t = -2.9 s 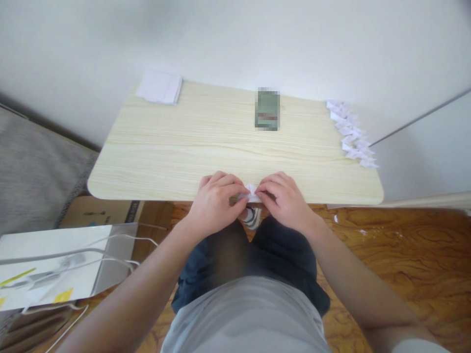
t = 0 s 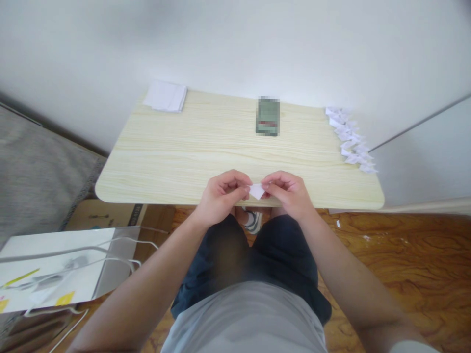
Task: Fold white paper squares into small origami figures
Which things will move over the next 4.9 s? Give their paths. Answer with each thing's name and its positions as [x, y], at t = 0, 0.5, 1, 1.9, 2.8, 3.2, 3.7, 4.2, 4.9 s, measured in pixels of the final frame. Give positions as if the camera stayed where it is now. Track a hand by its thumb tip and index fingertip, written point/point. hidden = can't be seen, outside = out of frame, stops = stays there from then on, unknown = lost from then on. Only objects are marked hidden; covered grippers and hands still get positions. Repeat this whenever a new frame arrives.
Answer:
left hand: [251, 190]/[250, 186] [246, 186]/[248, 186] [249, 190]/[250, 188] [251, 194]/[253, 190] [254, 187]/[252, 189] [255, 189]/[254, 192] [254, 188]/[252, 192] [249, 181]/[247, 190] [254, 176]/[249, 186]

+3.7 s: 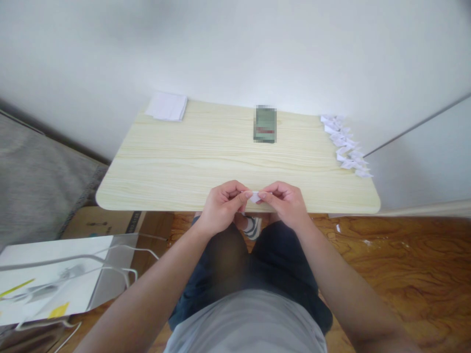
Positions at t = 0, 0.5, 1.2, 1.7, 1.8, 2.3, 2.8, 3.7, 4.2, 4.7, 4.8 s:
small folded white paper: [255, 197] [254, 192] [255, 191] [256, 189] [255, 188] [253, 190] [253, 191] [256, 192] [257, 193] [265, 188] [265, 189]
left hand: [252, 194]/[250, 198] [247, 187]/[245, 196] [252, 182]/[247, 192] [255, 188]/[250, 192] [253, 184]/[250, 190] [254, 182]/[252, 183] [254, 183]/[252, 182] [258, 183]/[254, 181] [258, 185]/[255, 183] [260, 189]/[258, 183] [261, 190]/[259, 183]
right hand: [261, 195]/[261, 196] [263, 190]/[266, 193] [257, 188]/[257, 191] [261, 186]/[260, 188] [261, 186]/[259, 188] [258, 191]/[256, 192] [258, 192]/[256, 194] [259, 191]/[257, 194] [260, 191]/[258, 196] [264, 185]/[261, 188] [263, 187]/[261, 188]

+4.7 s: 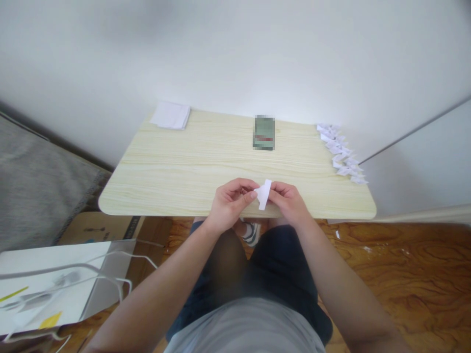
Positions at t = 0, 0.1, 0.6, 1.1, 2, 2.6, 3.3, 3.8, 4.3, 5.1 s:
small folded white paper: [263, 194] [264, 195] [267, 198] [268, 197] [264, 201] [266, 199] [262, 201] [259, 204] [255, 197] [258, 197]
left hand: [259, 195]/[257, 189] [260, 195]/[258, 189] [261, 199]/[265, 192] [262, 197]/[263, 191] [257, 197]/[258, 194] [260, 203]/[261, 193] [258, 203]/[261, 196] [251, 198]/[252, 197] [250, 190]/[248, 195] [252, 195]/[251, 193]
right hand: [263, 191]/[260, 194] [262, 193]/[260, 194] [261, 196]/[263, 203] [260, 195]/[257, 206] [259, 198]/[256, 219] [265, 194]/[255, 205] [259, 201]/[255, 222] [257, 203]/[251, 218] [258, 202]/[259, 211] [258, 196]/[257, 200]

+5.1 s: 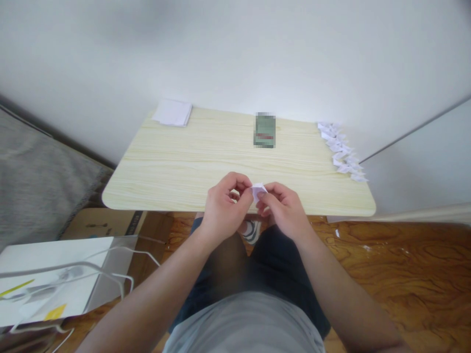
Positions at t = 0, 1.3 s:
right hand: [258, 192]/[258, 196] [266, 194]/[270, 183]

